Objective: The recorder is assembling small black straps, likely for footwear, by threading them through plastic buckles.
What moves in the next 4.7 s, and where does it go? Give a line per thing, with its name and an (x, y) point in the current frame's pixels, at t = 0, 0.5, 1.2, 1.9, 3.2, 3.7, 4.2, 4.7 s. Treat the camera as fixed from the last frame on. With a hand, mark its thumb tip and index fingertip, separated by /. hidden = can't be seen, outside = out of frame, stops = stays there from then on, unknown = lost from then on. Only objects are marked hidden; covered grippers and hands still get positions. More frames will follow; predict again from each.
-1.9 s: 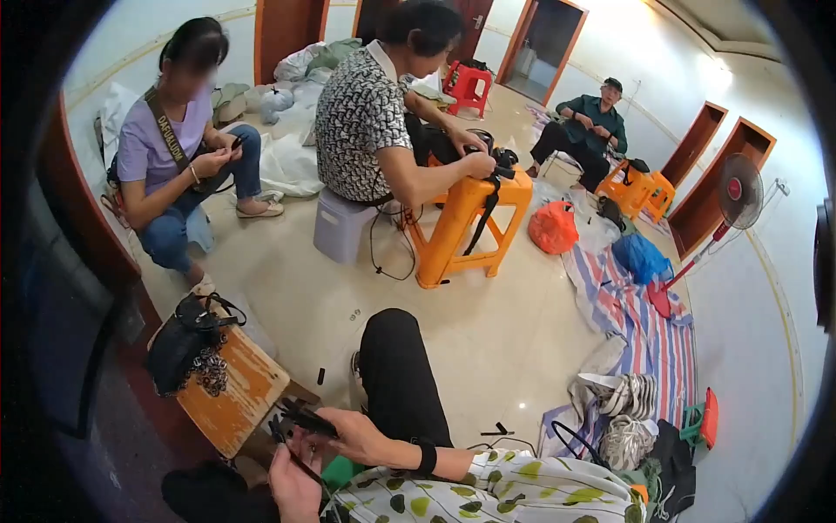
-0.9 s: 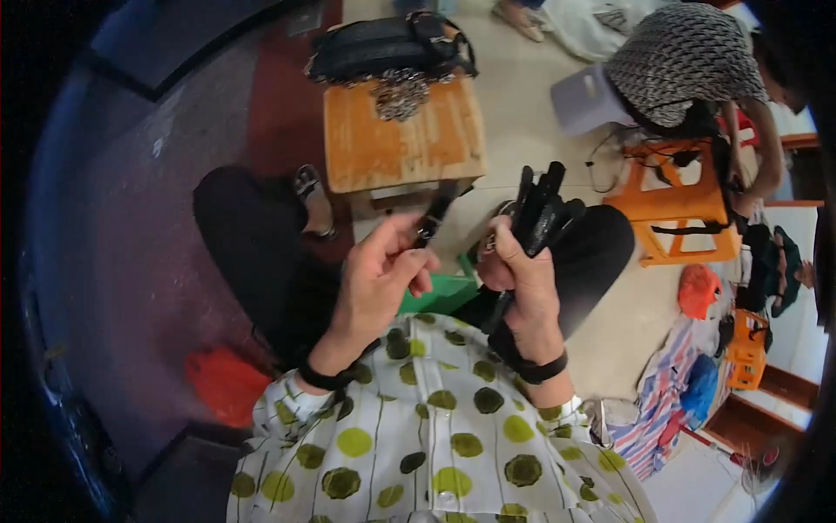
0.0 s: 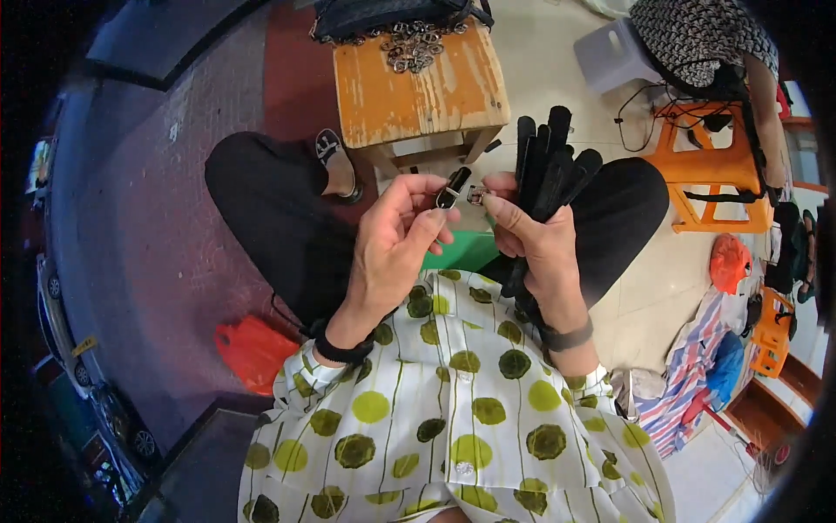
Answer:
bundle of black straps: (545, 183) (519, 182) (464, 187) (480, 153) (438, 36) (367, 81) (352, 87) (420, 53)
short black strap: (452, 190) (254, 270) (290, 349) hidden hidden hidden hidden hidden
small metallic buckle: (475, 195) (475, 222) (426, 217) (419, 184) (392, 199) (383, 214) (389, 221) (401, 226)
left hand: (439, 212)/(444, 187) (252, 288)/(246, 264) (301, 324)/(295, 317) (407, 194)/(399, 180) (379, 194)/(397, 190) (372, 206)/(383, 208) (382, 211)/(391, 213) (386, 213)/(400, 222)
right hand: (493, 203)/(491, 189) (481, 211)/(483, 194) (434, 219)/(440, 199) (443, 189)/(445, 184) (432, 66)/(438, 54) (403, 96)/(397, 76) (391, 108)/(387, 83) (417, 81)/(425, 65)

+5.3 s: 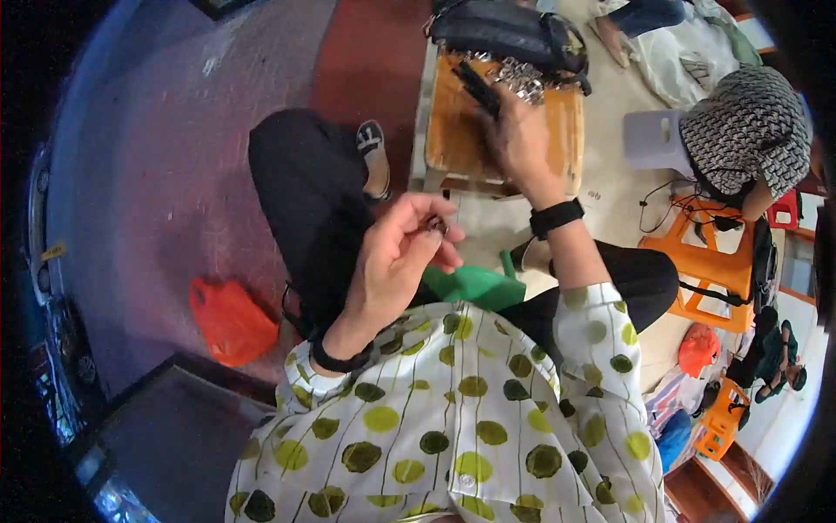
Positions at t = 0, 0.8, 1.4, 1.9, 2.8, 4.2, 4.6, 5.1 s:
bundle of black straps: (479, 90) (540, 227) (604, 255) (533, 247) (592, 251) (574, 259) (583, 262) (583, 259)
short black strap: hidden hidden (499, 236) (498, 245) (509, 274) (502, 276) (509, 278) (518, 273)
small metallic buckle: (436, 225) (459, 233) (485, 245) (504, 254) (543, 250) (518, 275) (503, 280) (500, 275)
left hand: (434, 235)/(445, 215) (487, 234)/(487, 225) (494, 245)/(502, 252) (493, 236)/(512, 243) (496, 276)/(497, 267) (512, 280)/(510, 266) (507, 279)/(505, 269) (506, 282)/(501, 266)
right hand: (482, 110)/(493, 90) (534, 209)/(503, 200) (578, 247)/(560, 240) (503, 266)/(514, 244) (558, 250)/(549, 252) (527, 266)/(527, 271) (544, 262)/(541, 271) (553, 259)/(544, 270)

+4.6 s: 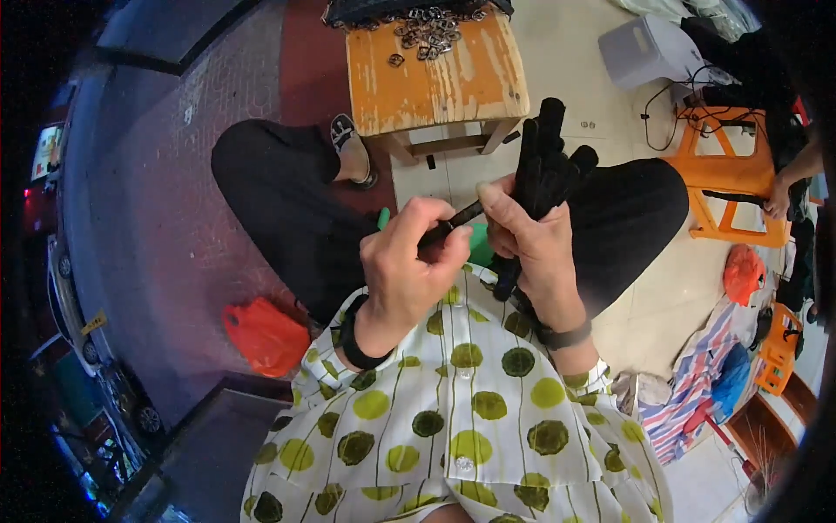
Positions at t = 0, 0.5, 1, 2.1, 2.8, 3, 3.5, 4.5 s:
bundle of black straps: (541, 183) (537, 179) (545, 188) (547, 182) (543, 193) (553, 191) (536, 199) (562, 191)
short black strap: (453, 222) (461, 214) (473, 270) (463, 242) (468, 233) (474, 230) (476, 237) (473, 238)
small metallic buckle: (447, 226) (442, 221) (468, 254) (463, 238) (462, 254) (469, 248) (470, 257) (466, 252)
left hand: (457, 224)/(445, 213) (449, 227)/(444, 211) (451, 231)/(471, 239) (461, 238)/(452, 224) (461, 262)/(456, 250) (471, 255)/(467, 248) (472, 268)/(470, 259) (460, 256)/(466, 256)
right hand: (488, 194)/(493, 206) (494, 188)/(494, 204) (480, 220)/(478, 211) (489, 195)/(485, 201) (491, 199)/(486, 205) (496, 199)/(490, 205) (504, 208)/(495, 214) (493, 207)/(494, 196)

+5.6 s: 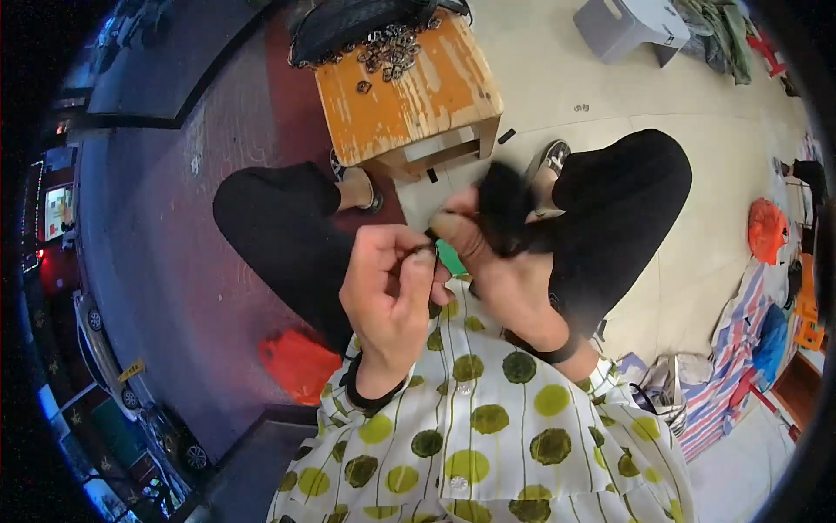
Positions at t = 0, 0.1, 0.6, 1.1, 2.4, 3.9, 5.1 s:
bundle of black straps: (507, 209) (524, 186) (515, 187) (501, 194) (502, 190) (519, 242) (523, 180)
short black strap: (432, 245) (443, 235) (451, 241) (443, 243) (429, 239) (418, 255) (450, 206)
small metallic buckle: (443, 256) (443, 255) (451, 264) (443, 266) (427, 259) hidden (448, 234)
left hand: (426, 246)/(418, 242) (436, 258)/(429, 249) (443, 270)/(449, 269) (441, 272)/(446, 268) (429, 270)/(420, 262) (417, 270)/(409, 261) (438, 246)/(446, 244)
right hand: (437, 231)/(447, 210) (462, 207)/(458, 204) (455, 219)/(469, 235) (450, 217)/(466, 235) (442, 216)/(443, 222) (429, 249)/(440, 238) (464, 198)/(473, 212)

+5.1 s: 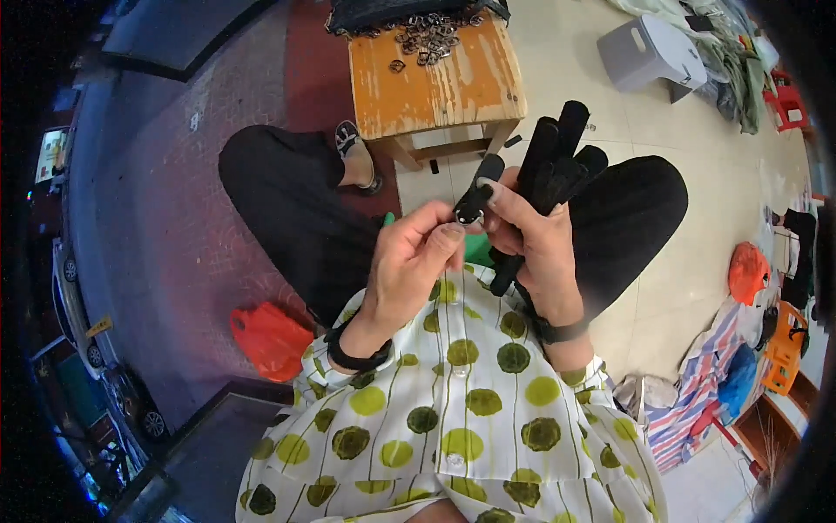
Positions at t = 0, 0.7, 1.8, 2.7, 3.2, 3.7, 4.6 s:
bundle of black straps: (549, 180) (524, 192) (539, 189) (542, 176) (534, 198) (547, 190) (521, 196)
short black strap: (477, 192) (455, 176) (467, 186) (464, 204) (479, 215) (471, 213) (474, 230)
small metallic buckle: (470, 218) (454, 199) (460, 208) (470, 220) (475, 226) (469, 230) (472, 239)
left hand: (460, 228)/(465, 228) (443, 206)/(444, 196) (472, 213)/(457, 197) (451, 218)/(456, 230) (480, 247)/(475, 249) (466, 238)/(478, 240) (467, 252)/(481, 256)
right hand: (493, 186)/(496, 202) (477, 205)/(477, 215) (475, 208)/(480, 212) (486, 182)/(484, 187) (490, 206)/(504, 184) (494, 211)/(494, 217) (494, 205)/(495, 206)

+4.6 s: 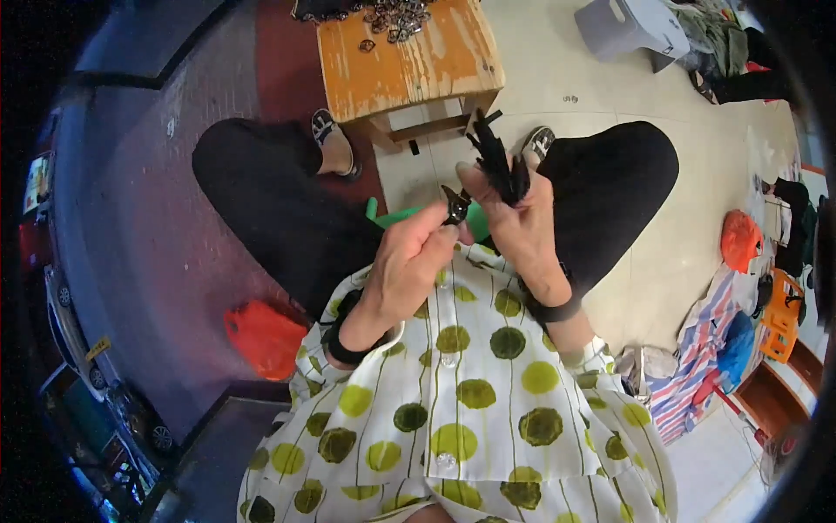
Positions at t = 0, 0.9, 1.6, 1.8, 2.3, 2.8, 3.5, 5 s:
bundle of black straps: (503, 167) (455, 100) (442, 97) (450, 108) (466, 117) (474, 108) (447, 130) (527, 101)
short black strap: (456, 207) (300, 334) hidden hidden hidden hidden hidden hidden
short black strap: hidden hidden hidden hidden (418, 176) (396, 148) (402, 179) (442, 146)
small metallic buckle: (367, 46) (367, 46) (367, 46) (367, 46) (367, 46) (367, 46) (367, 46) (466, 148)
left hand: (450, 231)/(465, 234) (322, 333)/(320, 327) (433, 171)/(406, 148) (420, 154)/(399, 139) (403, 183)/(395, 172) (371, 148)/(379, 140) (370, 110)/(384, 93) (461, 159)/(455, 149)
right hand: (475, 178)/(476, 180) (450, 121)/(437, 129) (439, 87)/(402, 96) (441, 85)/(402, 91) (451, 98)/(420, 117) (444, 101)/(428, 121) (398, 174)/(407, 175) (479, 135)/(474, 144)

